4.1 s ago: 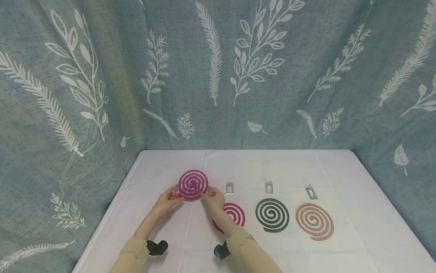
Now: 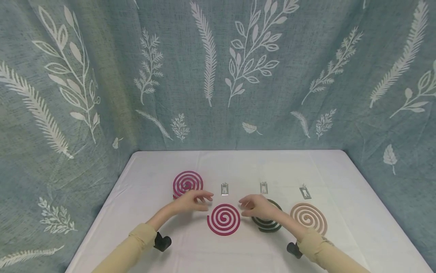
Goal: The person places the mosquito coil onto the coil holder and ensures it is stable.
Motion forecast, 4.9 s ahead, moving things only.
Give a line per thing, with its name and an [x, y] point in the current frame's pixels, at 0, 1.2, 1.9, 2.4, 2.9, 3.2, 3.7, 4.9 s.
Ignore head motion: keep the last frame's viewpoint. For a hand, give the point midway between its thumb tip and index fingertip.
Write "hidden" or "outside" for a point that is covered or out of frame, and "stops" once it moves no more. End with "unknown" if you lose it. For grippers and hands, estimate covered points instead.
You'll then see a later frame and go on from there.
magenta mosquito coil: [223, 219] [224, 219] [225, 218] [225, 214] [225, 210] [224, 207] [224, 200] [225, 178]
left hand: [203, 200] [205, 213] [206, 211] [205, 209] [204, 205] [203, 203] [202, 196] [200, 179]
right hand: [231, 206] [229, 213] [229, 211] [228, 207] [228, 203] [228, 200] [228, 193] [230, 176]

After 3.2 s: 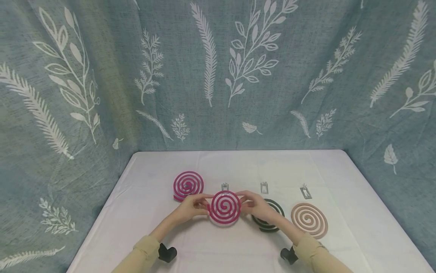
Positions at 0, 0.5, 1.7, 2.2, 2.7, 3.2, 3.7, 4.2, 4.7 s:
magenta mosquito coil: [225, 207] [225, 200] [225, 178] [226, 174] [225, 171] [226, 171] [227, 174] [227, 175] [226, 178]
left hand: [204, 203] [203, 196] [201, 179] [204, 177] [204, 174] [206, 173] [206, 177] [207, 178] [206, 181]
right hand: [228, 200] [229, 193] [230, 176] [230, 174] [230, 171] [230, 172] [230, 175] [231, 177] [230, 179]

